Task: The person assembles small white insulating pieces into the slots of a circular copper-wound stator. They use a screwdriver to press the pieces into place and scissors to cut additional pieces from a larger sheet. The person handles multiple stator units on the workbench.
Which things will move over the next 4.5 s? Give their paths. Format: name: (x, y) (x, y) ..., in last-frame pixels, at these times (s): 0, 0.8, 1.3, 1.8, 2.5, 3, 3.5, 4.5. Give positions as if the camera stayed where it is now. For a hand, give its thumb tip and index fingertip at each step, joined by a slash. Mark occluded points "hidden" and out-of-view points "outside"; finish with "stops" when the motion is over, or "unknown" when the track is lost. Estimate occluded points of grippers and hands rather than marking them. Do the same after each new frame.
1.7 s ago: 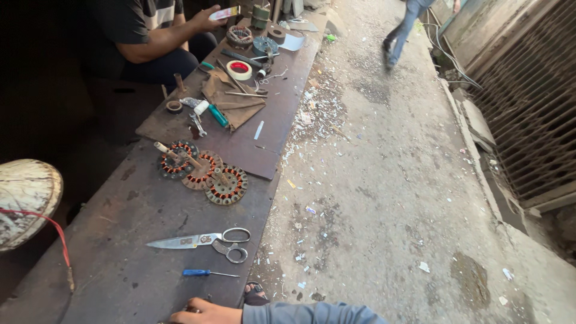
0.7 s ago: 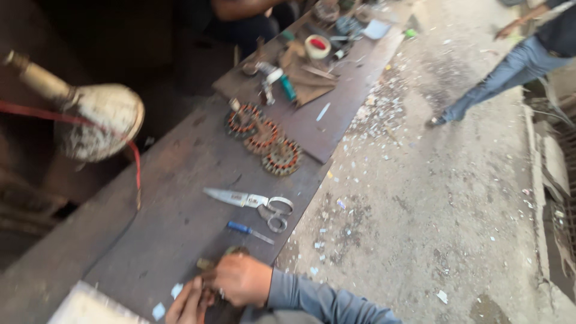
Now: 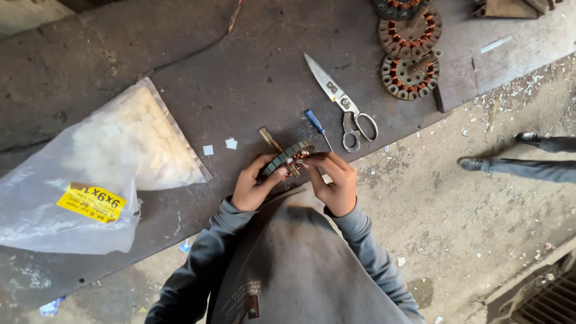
copper-wound stator with shaft and white inserts: (288, 159) (290, 156) (286, 157) (280, 158) (283, 163) (281, 166) (282, 164) (299, 182)
left hand: (283, 171)/(279, 159) (293, 165)/(287, 153) (291, 165)/(284, 154) (286, 168)/(277, 154) (288, 173)/(282, 157) (287, 176)/(281, 162) (290, 174)/(283, 159) (246, 157)/(244, 146)
right hand: (308, 164)/(308, 160) (311, 163)/(308, 159) (312, 172)/(300, 164) (307, 174)/(295, 165) (307, 163)/(298, 160) (304, 170)/(295, 163) (298, 167)/(294, 159) (336, 177)/(338, 174)

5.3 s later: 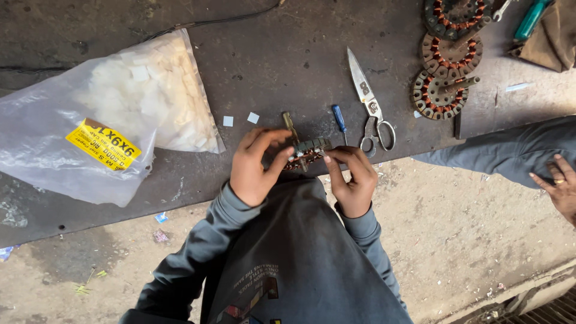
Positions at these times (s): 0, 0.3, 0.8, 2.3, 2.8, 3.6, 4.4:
copper-wound stator with shaft and white inserts: (304, 153) (304, 145) (300, 142) (305, 163) (309, 185) (317, 183) (311, 203)
left hand: (292, 154)/(289, 138) (308, 155)/(304, 135) (303, 150)/(300, 137) (309, 168)/(301, 152) (302, 191)/(307, 173) (308, 192)/(316, 173) (304, 196)/(310, 183)
right hand: (327, 159)/(327, 152) (323, 153)/(322, 146) (316, 152)/(312, 148) (321, 167)/(329, 151) (305, 198)/(322, 174) (313, 196)/(330, 168) (317, 217)/(329, 197)

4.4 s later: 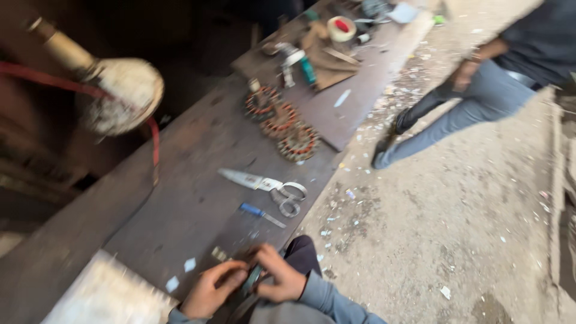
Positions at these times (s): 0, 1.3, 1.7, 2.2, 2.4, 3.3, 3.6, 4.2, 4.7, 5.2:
copper-wound stator with shaft and white inserts: (249, 281) hidden (253, 265) (226, 199) (227, 197) (234, 200) (237, 196) (253, 186) (240, 115) (237, 110)
right hand: (255, 287)/(249, 265) (275, 256)/(270, 244) (278, 279)/(273, 254) (303, 259)/(310, 234) (306, 259)/(307, 241) (329, 227)/(328, 213) (342, 185)/(339, 176) (361, 146)/(358, 143) (368, 133)/(366, 132) (350, 136)/(348, 135)

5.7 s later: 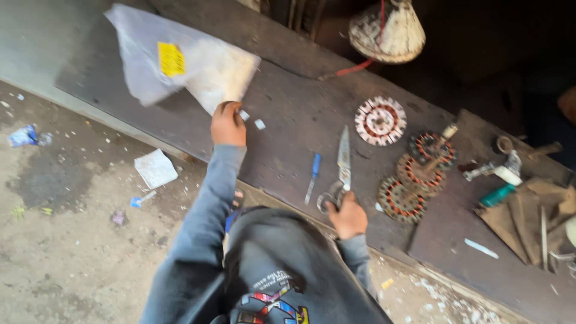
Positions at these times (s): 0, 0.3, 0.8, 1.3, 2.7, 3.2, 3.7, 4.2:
large steel scissors: (345, 176) (344, 182) (335, 183) (337, 179) (335, 185) (330, 197) (286, 215) (259, 207)
small white insulating square: hidden hidden hidden hidden hidden (213, 124) (217, 133) (236, 153)
left hand: (233, 109)/(235, 97) (105, 60)/(100, 47) (109, 78)/(114, 69) (113, 75)/(113, 55) (143, 77)/(136, 74) (212, 122)/(219, 115) (216, 130)/(221, 126) (232, 150)/(236, 145)
right hand: (328, 203)/(346, 198) (311, 203)/(330, 199) (278, 187)/(297, 186) (282, 187)/(302, 185) (291, 199)/(312, 195) (280, 209)/(304, 208) (236, 217)/(243, 213) (212, 210)/(228, 219)

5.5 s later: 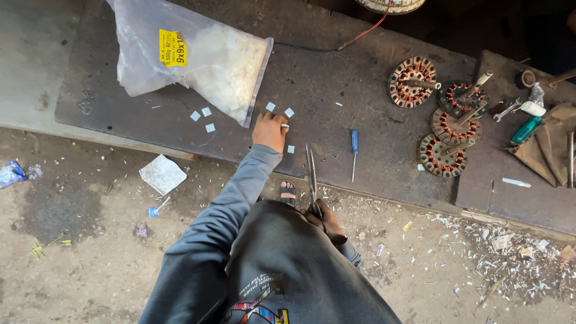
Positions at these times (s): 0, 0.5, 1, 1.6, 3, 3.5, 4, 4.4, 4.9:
small white insulating square: (284, 126) (294, 141) (304, 156) (306, 161) hidden hidden hidden hidden (289, 153)
small white insulating square: (282, 126) (282, 126) (282, 126) (282, 126) hidden hidden hidden hidden (265, 137)
left hand: (287, 127)/(285, 119) (288, 134)/(290, 132) (305, 152)/(304, 149) (307, 157)/(307, 153) (259, 148)/(273, 134) unknown
right hand: (299, 208)/(308, 211) (301, 209)/(310, 212) (298, 206)/(308, 207) (295, 202)/(306, 201) (287, 226)/(300, 198) (294, 209)/(305, 211) (296, 210)/(305, 212) (295, 221)/(297, 198) (294, 211)/(303, 210)

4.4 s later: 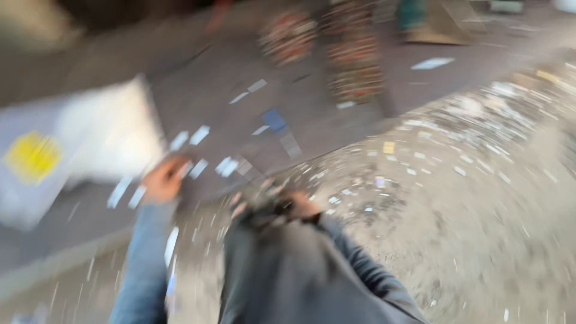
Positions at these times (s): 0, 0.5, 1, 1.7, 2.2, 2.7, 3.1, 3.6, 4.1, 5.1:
large steel scissors: (267, 186) (270, 185) (267, 181) (267, 180) (267, 180) (266, 180) (265, 179) stops
small white insulating square: (200, 135) (200, 135) (200, 135) (200, 135) (200, 135) (200, 135) (200, 135) (200, 135) (200, 135) (233, 155)
small white insulating square: hidden (201, 166) (202, 165) (222, 164) (236, 163) (251, 167) (252, 168) (236, 164) (231, 163) hidden
left hand: (181, 166)/(183, 158) (198, 164)/(197, 154) (204, 162)/(198, 154) (210, 172)/(211, 168) (235, 163)/(232, 157) (252, 167)/(248, 163) (252, 168)/(250, 163) (236, 167)/(233, 162) (200, 143)/(197, 140) (236, 151)/(232, 145)
right hand: (278, 219)/(267, 198) (272, 211)/(279, 204) (272, 210)/(278, 204) (273, 208)/(281, 200) (270, 209)/(271, 193) (267, 206)/(273, 196) (270, 204)/(270, 196) (269, 206)/(275, 202) (267, 203)/(277, 197) (264, 198)/(277, 192)

